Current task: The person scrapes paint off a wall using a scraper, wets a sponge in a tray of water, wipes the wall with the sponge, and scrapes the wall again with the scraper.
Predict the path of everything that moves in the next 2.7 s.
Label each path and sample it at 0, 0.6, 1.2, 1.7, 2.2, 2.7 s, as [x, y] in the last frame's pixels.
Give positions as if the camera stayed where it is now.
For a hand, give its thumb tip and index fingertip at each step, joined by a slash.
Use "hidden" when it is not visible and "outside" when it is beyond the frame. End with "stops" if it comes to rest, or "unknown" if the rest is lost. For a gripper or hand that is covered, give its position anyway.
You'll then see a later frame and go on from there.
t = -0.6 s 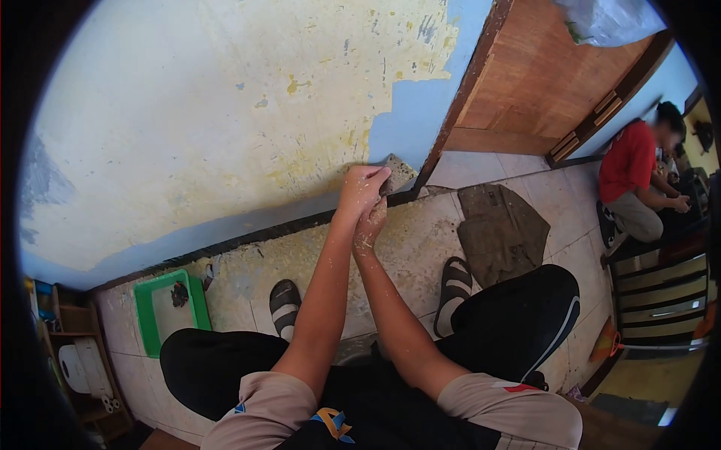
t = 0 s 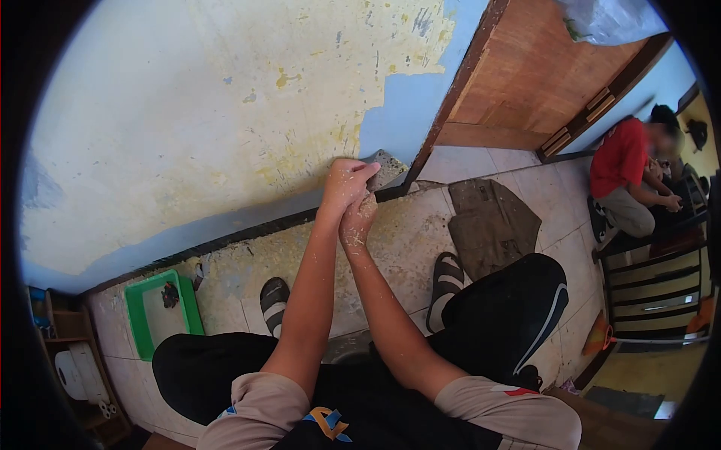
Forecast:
metal paint scraper: [383, 172] [368, 178] [358, 181] [350, 175] stops
left hand: [377, 165]/[368, 177] [360, 174]/[354, 185] [355, 174]/[352, 184] [350, 167]/[352, 176] [351, 163]/[354, 169] [348, 163]/[353, 168]
right hand: [357, 184]/[355, 184] [352, 187]/[332, 196] [358, 193]/[349, 215] [354, 184]/[354, 209] stops

